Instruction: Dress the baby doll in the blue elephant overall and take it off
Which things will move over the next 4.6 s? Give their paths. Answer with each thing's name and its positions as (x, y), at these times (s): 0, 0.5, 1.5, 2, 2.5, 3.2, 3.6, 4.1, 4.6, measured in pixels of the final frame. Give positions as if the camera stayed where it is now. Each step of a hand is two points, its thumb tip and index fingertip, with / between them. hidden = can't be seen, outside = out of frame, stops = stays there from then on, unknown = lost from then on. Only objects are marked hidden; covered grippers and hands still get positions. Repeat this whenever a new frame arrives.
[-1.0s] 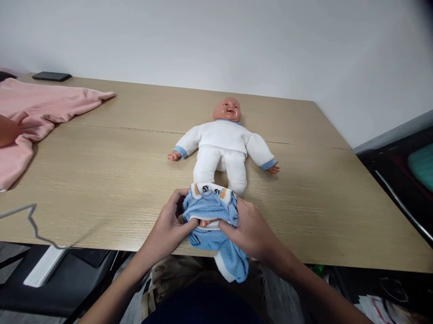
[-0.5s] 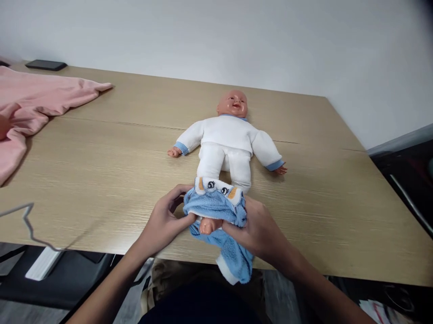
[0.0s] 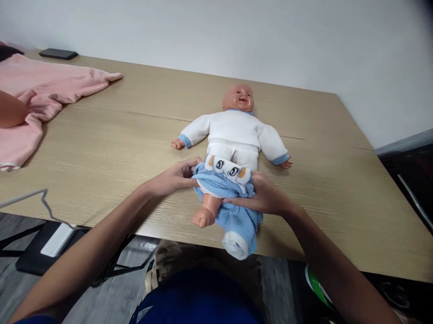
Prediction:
blue elephant overall: (228, 192) (227, 202) (251, 206) (248, 206) (242, 204) (249, 200) (257, 201) (251, 216) (246, 216)
left hand: (208, 185)/(210, 175) (199, 172)/(198, 175) (243, 201)/(248, 185) (236, 209)/(236, 198) (235, 215)/(250, 204) (262, 188)/(256, 197) (256, 213)/(250, 207) (245, 209)/(247, 196) (234, 214)/(248, 199)
right hand: (225, 201)/(222, 187) (249, 197)/(250, 198) (286, 192)/(281, 196) (270, 208)/(253, 193) (247, 213)/(242, 203) (266, 222)/(245, 203) (261, 210)/(264, 199) (259, 223)/(248, 207) (249, 224)/(251, 210)

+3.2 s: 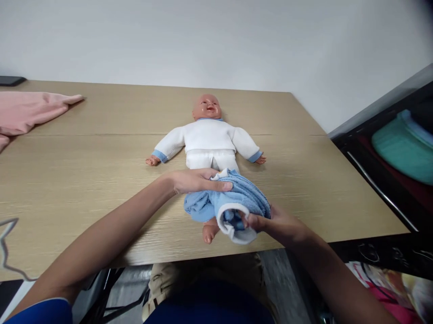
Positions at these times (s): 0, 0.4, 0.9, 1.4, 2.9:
blue elephant overall: (229, 202) (237, 201) (236, 216) (232, 217) (218, 199)
left hand: (236, 188)/(236, 197) (236, 213)/(231, 209) (230, 211)/(230, 198) (220, 217)/(231, 200) (198, 206)/(191, 197)
right hand: (244, 220)/(227, 205) (243, 209)/(244, 197) (244, 221)/(233, 208) (237, 224)/(236, 210) (241, 182)/(239, 184)

